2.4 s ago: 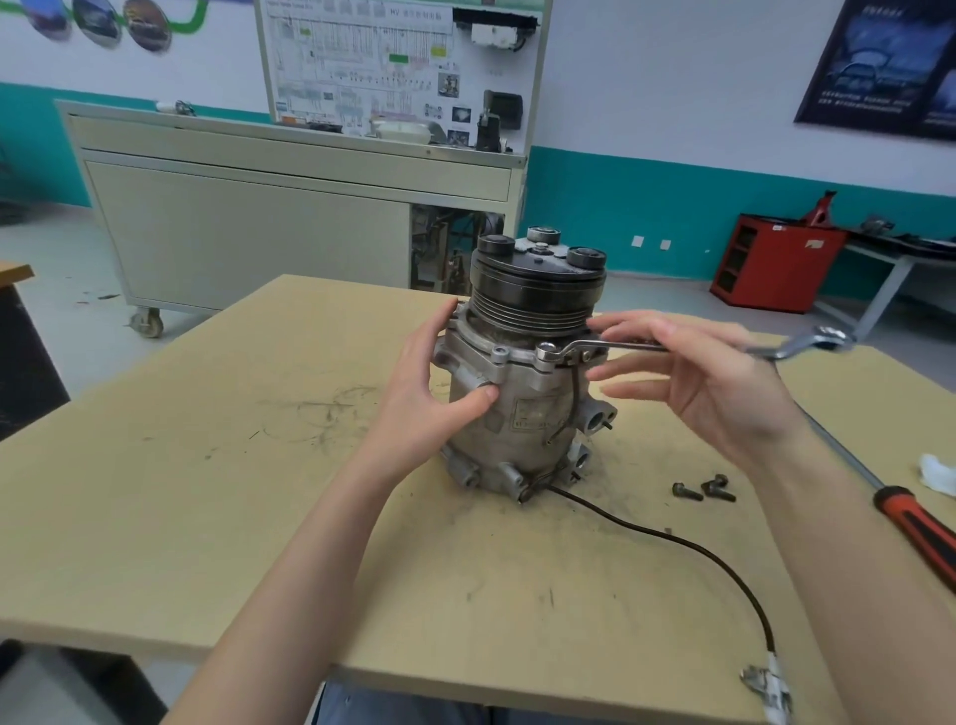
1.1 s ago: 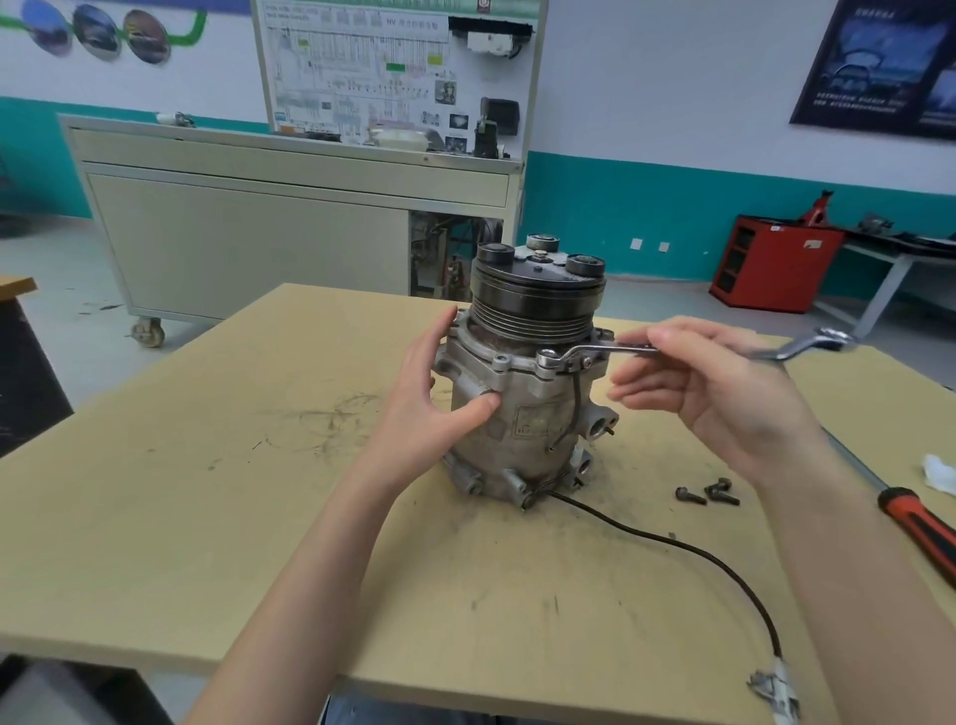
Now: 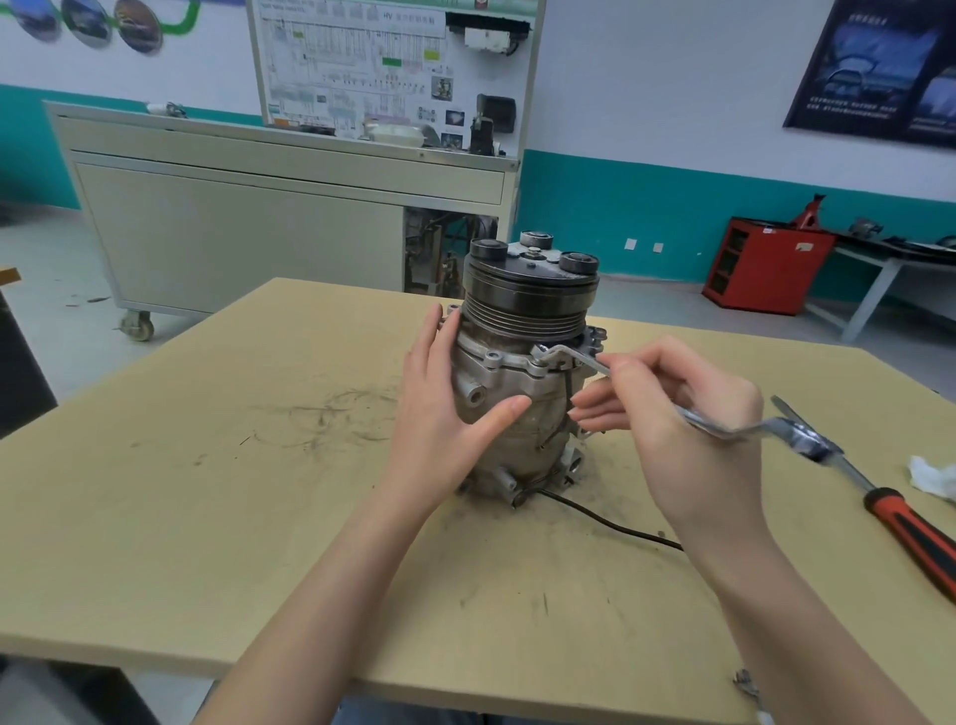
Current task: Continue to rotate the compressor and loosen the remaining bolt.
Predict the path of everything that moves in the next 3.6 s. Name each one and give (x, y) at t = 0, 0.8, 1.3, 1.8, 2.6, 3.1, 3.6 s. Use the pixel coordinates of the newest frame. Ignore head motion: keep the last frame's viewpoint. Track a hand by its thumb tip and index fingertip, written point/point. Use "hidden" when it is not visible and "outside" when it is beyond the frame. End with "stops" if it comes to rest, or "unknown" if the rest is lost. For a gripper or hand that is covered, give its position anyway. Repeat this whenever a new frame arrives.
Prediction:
silver offset ring wrench: (672, 408) (628, 322) (665, 375) (687, 377) (679, 397) (676, 411) (723, 336)
right hand: (612, 355)/(592, 384) (613, 309)/(591, 323) (593, 314)/(585, 370) (632, 352)/(613, 360) (628, 338)/(592, 369) (613, 368)/(595, 379) (671, 296)/(630, 315)

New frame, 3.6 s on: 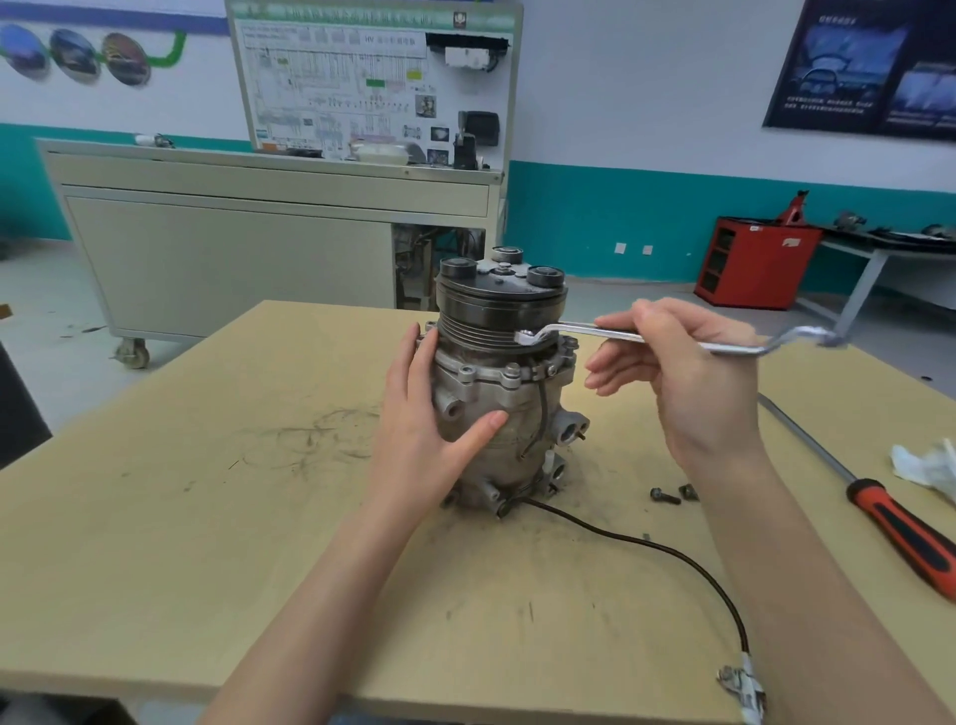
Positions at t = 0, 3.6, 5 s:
silver offset ring wrench: (680, 342) (622, 445) (628, 347)
right hand: (630, 306)/(591, 326) (544, 375)/(515, 357) (589, 344)/(559, 341)

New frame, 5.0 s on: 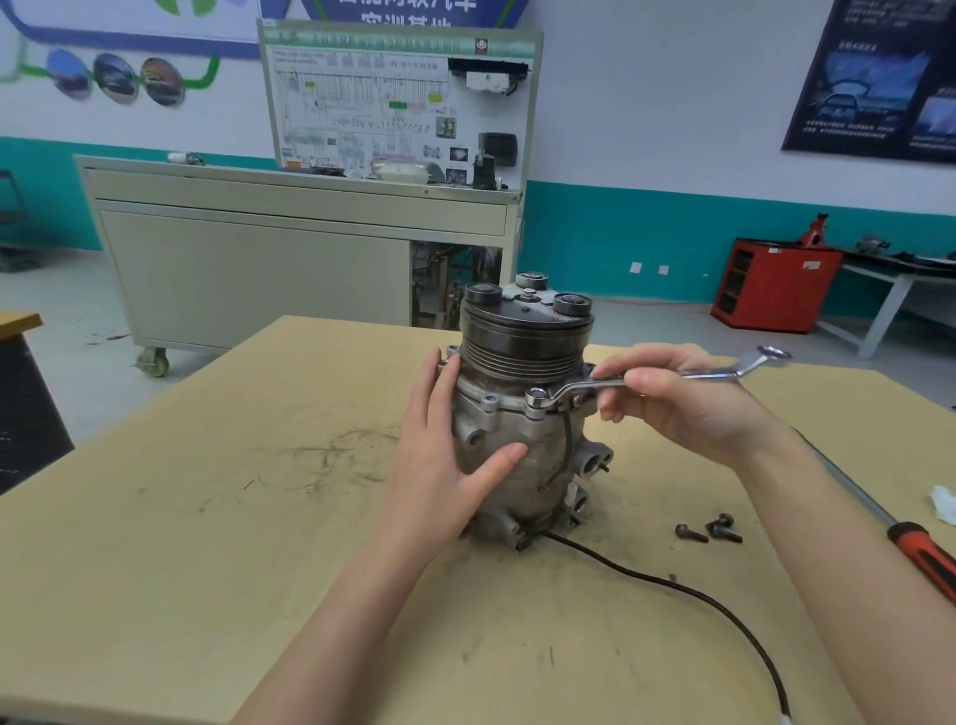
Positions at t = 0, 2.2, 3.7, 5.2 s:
silver offset ring wrench: (660, 380) (614, 479) (562, 469) (615, 470)
left hand: (522, 445)/(457, 346) (523, 436)/(453, 351) (517, 425)/(450, 350) (522, 443)/(455, 347)
right hand: (618, 375)/(588, 372) (542, 447)/(547, 457) (537, 413)/(558, 446) (566, 411)/(564, 429)

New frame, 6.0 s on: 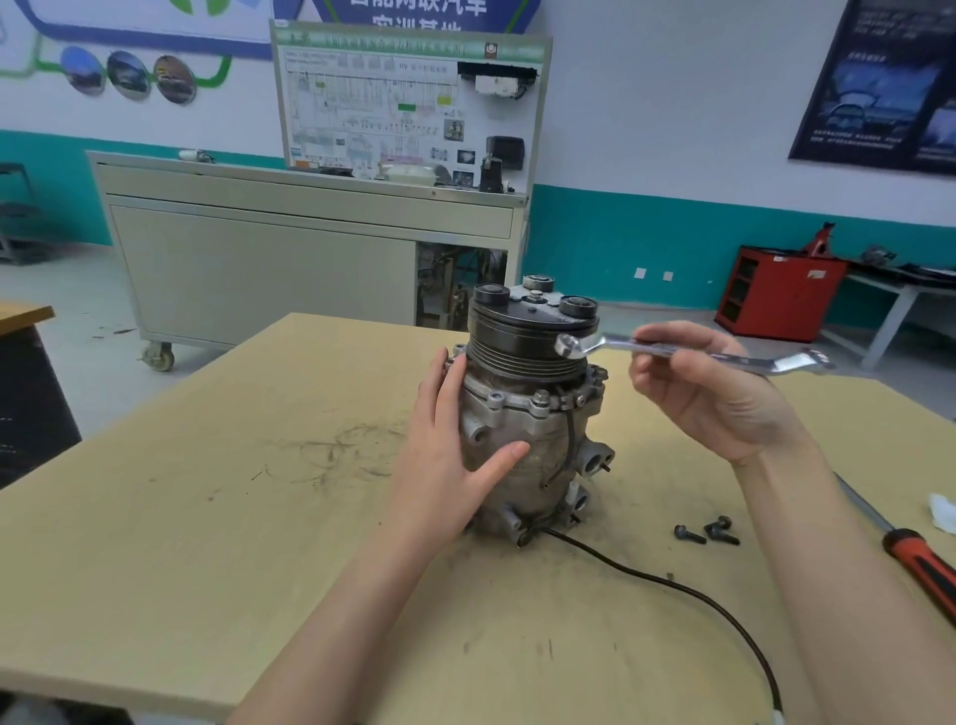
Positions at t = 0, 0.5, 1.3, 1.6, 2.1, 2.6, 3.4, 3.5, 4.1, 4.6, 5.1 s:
silver offset ring wrench: (692, 354) (649, 465) (639, 376) (697, 363) (627, 468) (655, 371) (647, 438) (644, 446) (628, 455) (667, 387) (699, 341)
right hand: (672, 345)/(635, 330) (582, 426)/(579, 408) (626, 376)/(598, 366) (628, 348)/(620, 375) (568, 421)/(578, 427) (616, 374)/(602, 368) (570, 401)/(570, 403) (571, 406)/(574, 410) (566, 399)/(569, 426) (616, 387)/(599, 374) (652, 342)/(627, 340)

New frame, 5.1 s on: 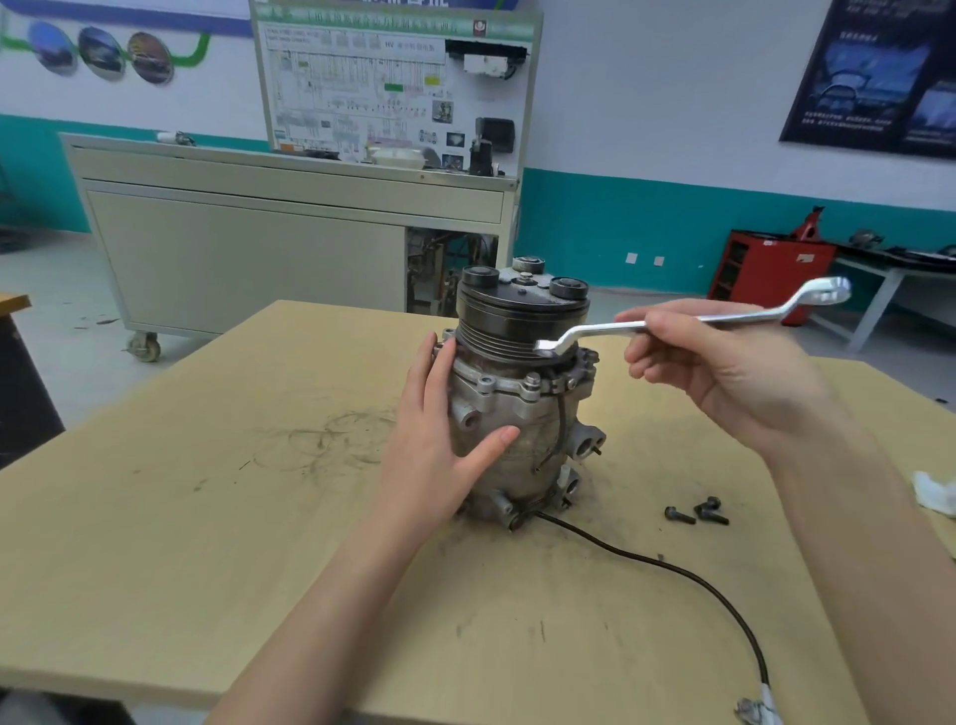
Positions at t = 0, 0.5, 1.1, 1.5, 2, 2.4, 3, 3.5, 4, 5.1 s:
silver offset ring wrench: (690, 321) (636, 431) (682, 331) (659, 429) (663, 346) (681, 425) (607, 347) (604, 406) (526, 437) (617, 419)
left hand: (517, 425)/(453, 329) (517, 424)/(450, 332) (517, 424)/(451, 328) (515, 423)/(450, 331) (515, 427)/(451, 330) (515, 397)/(454, 336) (452, 367)/(427, 311) (461, 362)/(433, 313) (470, 370)/(433, 320) (469, 368)/(433, 319)
right hand: (642, 323)/(618, 321) (568, 415)/(558, 390) (616, 320)/(596, 345) (586, 405)/(567, 403) (629, 339)/(603, 344) (609, 398)/(591, 391) (571, 352)/(551, 346) (537, 370)/(532, 368) (492, 395)/(497, 412) (570, 393)/(549, 378)

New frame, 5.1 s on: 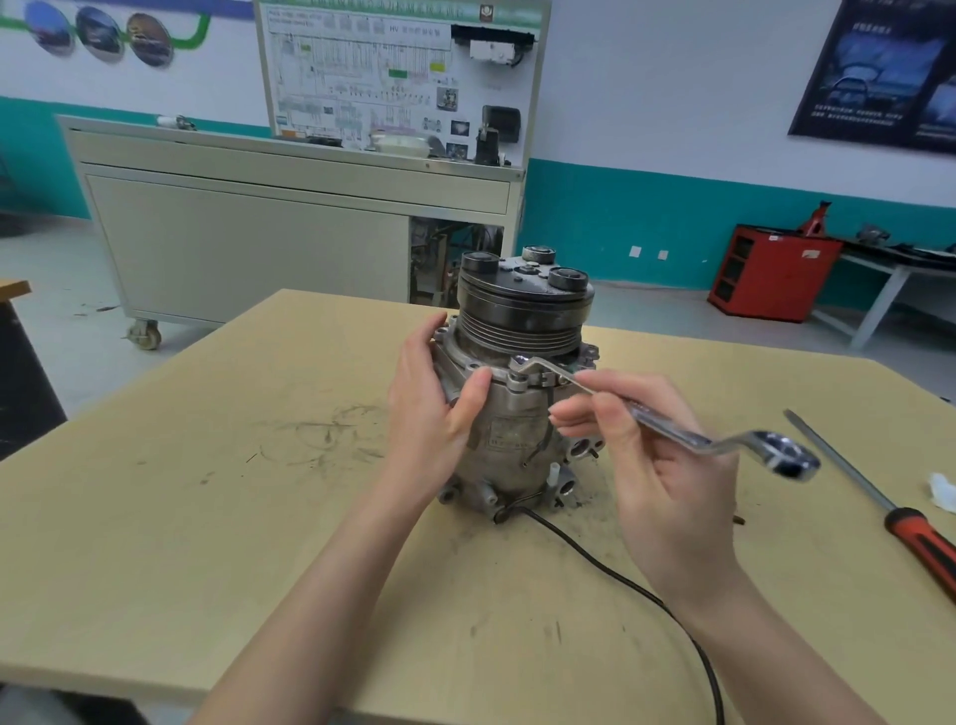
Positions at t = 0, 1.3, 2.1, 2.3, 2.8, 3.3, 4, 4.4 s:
silver offset ring wrench: (650, 419) (629, 427) (649, 377) (611, 435) (618, 336) (602, 446) (673, 333) (640, 431)
right hand: (599, 391)/(577, 375) (580, 408)/(553, 384) (601, 356)/(579, 345) (567, 416)/(555, 387) (630, 318)/(589, 327) (558, 421)/(555, 393) (644, 308)/(605, 320) (574, 415)/(562, 388)

